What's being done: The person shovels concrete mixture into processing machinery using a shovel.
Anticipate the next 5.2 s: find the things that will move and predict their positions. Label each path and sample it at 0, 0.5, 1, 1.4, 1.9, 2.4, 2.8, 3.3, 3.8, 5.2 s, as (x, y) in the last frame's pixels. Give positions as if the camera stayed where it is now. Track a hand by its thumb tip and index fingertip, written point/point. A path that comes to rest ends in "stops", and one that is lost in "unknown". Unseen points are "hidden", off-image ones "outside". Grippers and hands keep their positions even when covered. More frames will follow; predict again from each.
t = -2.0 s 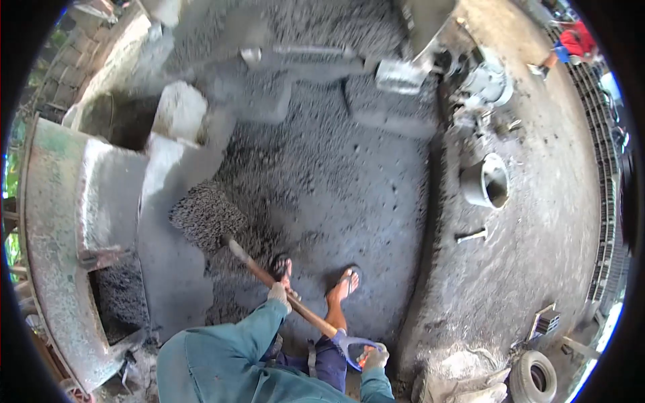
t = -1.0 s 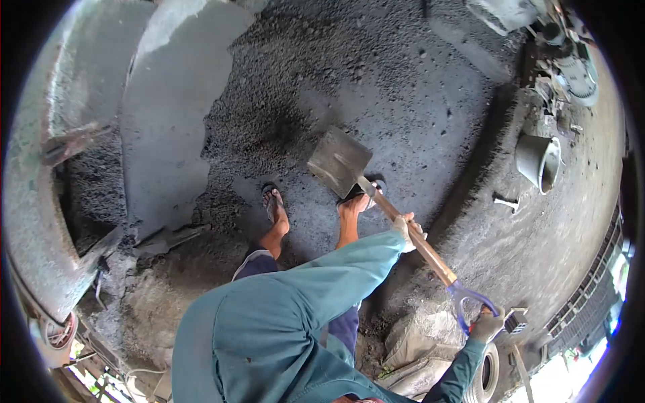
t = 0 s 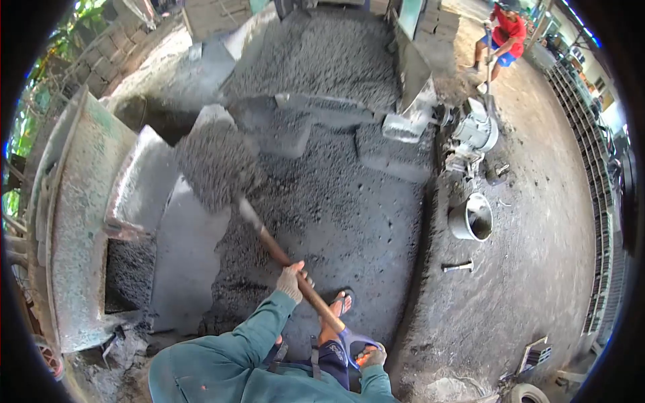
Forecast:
shovel with wooden shaft and blue handle: (277, 252) (279, 250) (322, 268) (281, 275) (289, 255) (259, 303) (235, 355) (194, 365) (204, 320) (197, 314)
left hand: (301, 263)/(300, 267) (306, 253)/(307, 261) (332, 268)/(332, 271) (291, 274)/(294, 279) (315, 268)/(314, 273) (278, 287)/(278, 292) (241, 331)/(245, 331) (201, 350)/(205, 351) (209, 308)/(218, 307) (209, 301)/(214, 301)
right hand: (366, 347)/(370, 342) (380, 329)/(379, 329) (397, 295)/(399, 293) (364, 308)/(365, 305) (386, 347)/(387, 345) (396, 322)/(397, 319) (264, 400)/(250, 389) (174, 365)/(165, 339) (205, 294)/(206, 279) (186, 293)/(189, 278)

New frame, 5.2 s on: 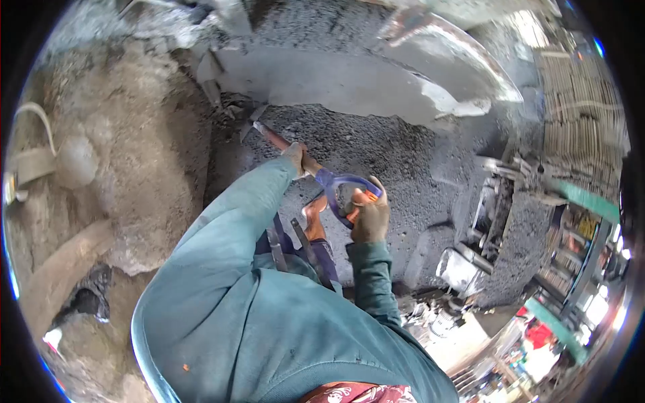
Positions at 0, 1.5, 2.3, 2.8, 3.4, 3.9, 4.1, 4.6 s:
shovel with wooden shaft and blue handle: (300, 158) (294, 233) (327, 294) (462, 373) (473, 310) (422, 299) (396, 297) (371, 327)
left hand: (308, 151)/(308, 155) (296, 238)/(293, 242) (324, 313)/(321, 314) (470, 363)/(460, 366) (500, 297)/(493, 299) (450, 293)/(440, 295) (427, 278)/(416, 284) (390, 276)/(386, 279)
right hand: (365, 195)/(375, 183) (291, 307)/(294, 308) (272, 353)/(277, 354) (377, 389)/(378, 392) (382, 334)/(384, 334) (324, 344)/(327, 353) (314, 350)/(318, 355) (334, 397)/(342, 398)

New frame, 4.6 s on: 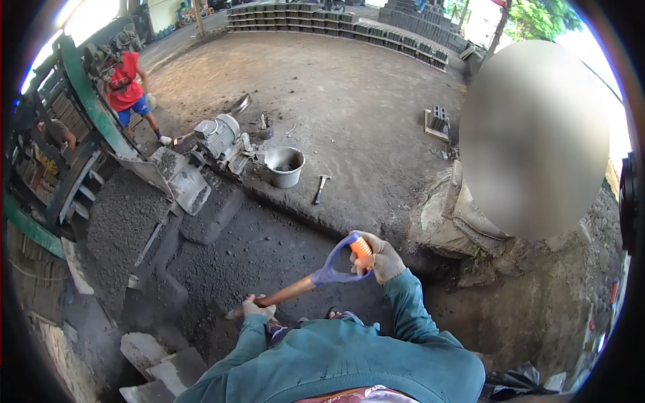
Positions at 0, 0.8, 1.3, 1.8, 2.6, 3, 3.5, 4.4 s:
shovel with wooden shaft and blue handle: (282, 294) (229, 271) (224, 270) (205, 294) (177, 293) (187, 292) (271, 300) (219, 271)
left hand: (251, 295)/(255, 298) (182, 344)/(186, 343) (210, 351)/(214, 349) (221, 284)/(227, 288) (183, 296)/(191, 298) (196, 303)/(204, 307) (295, 299)/(295, 301) (233, 332)/(236, 334)
right hand: (356, 264)/(350, 238) (241, 277)/(230, 256) (226, 270)/(222, 248) (189, 311)/(182, 295) (193, 303)/(194, 300) (224, 301)/(225, 300) (332, 314)/(334, 312) (257, 286)/(257, 288)

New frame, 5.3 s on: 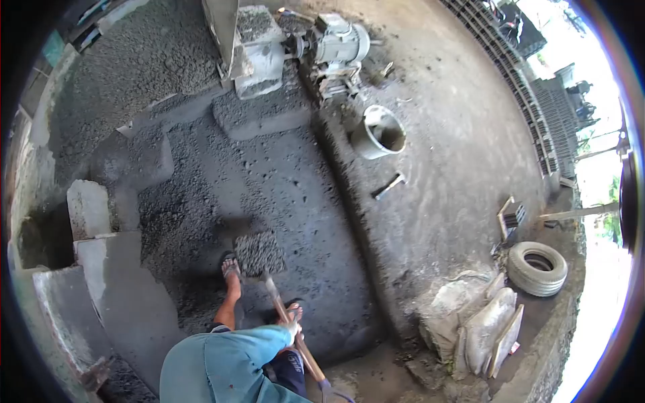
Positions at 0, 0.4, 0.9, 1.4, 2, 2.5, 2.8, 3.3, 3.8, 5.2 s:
shovel with wooden shaft and blue handle: (286, 320) (267, 292) (226, 334) (127, 293) (186, 315) (183, 333) (170, 307) (107, 161) (64, 161) (136, 175)
left hand: (294, 318)/(298, 321) (296, 315)/(296, 320) (251, 355)/(255, 352) (120, 332)/(122, 328) (192, 397)/(190, 384) (123, 277)/(158, 287) (108, 243)/(147, 258) (87, 107)/(108, 114) (73, 62)/(78, 83) (140, 102)/(144, 108)
right hand: (336, 373)/(337, 369) (368, 383)/(367, 379) (376, 376)/(376, 371) (325, 330)/(336, 319) (356, 350)/(353, 350) outside outside (286, 373)/(277, 374) outside (317, 367)/(307, 351)

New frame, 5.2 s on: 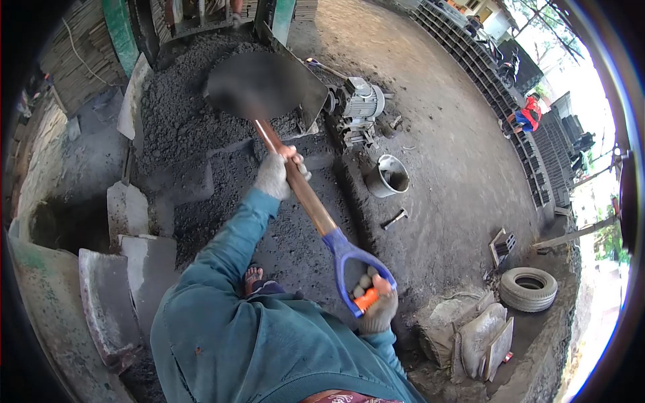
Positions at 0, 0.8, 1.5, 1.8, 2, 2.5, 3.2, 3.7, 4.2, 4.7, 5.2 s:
shovel with wooden shaft and blue handle: (298, 184) (336, 249) (282, 191) (333, 203) (326, 217) (173, 123) (259, 283) (292, 285) (268, 242) (266, 294) (237, 232)
left hand: (293, 147)/(291, 151) (339, 227)/(334, 234) (266, 119)/(267, 127) (299, 149)/(318, 169) (276, 193)/(324, 201) (173, 112)/(199, 105) (262, 274)/(264, 276) (302, 276)/(305, 281) (265, 236)/(267, 240) (269, 286)/(271, 290) (271, 223)/(273, 230)
right hand: (379, 276)/(372, 272) (413, 363)/(409, 357) (369, 329)/(370, 325) (493, 356)/(494, 348) (577, 363)/(579, 354) unknown

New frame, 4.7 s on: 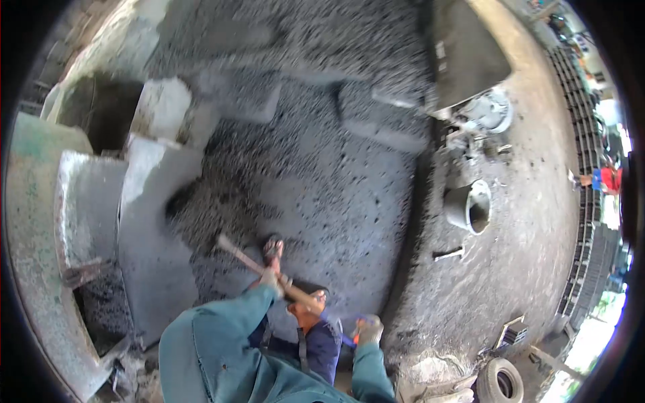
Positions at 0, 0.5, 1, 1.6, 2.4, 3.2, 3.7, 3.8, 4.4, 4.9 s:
shovel with wooden shaft and blue handle: (267, 275) (259, 202) (349, 239) (284, 175) (248, 202) (295, 243) (269, 288) (265, 294) (274, 273) (297, 286)
left hand: (276, 265)/(276, 270) (309, 228)/(307, 237) (365, 233)/(366, 239) (282, 165)/(281, 170) (299, 221)/(304, 231) (304, 234)/(303, 239) (285, 280)/(285, 284) (290, 289)/(291, 293) (298, 269)/(303, 278) (306, 278)/(308, 281)
right hand: (362, 320)/(365, 316) (376, 285)/(373, 287) (450, 300)/(451, 298) (367, 185)/(369, 180) (388, 271)/(384, 272) (379, 268)/(382, 265) (371, 324)/(372, 319) (377, 335)/(378, 331) (401, 303)/(398, 300) (374, 311)/(379, 308)

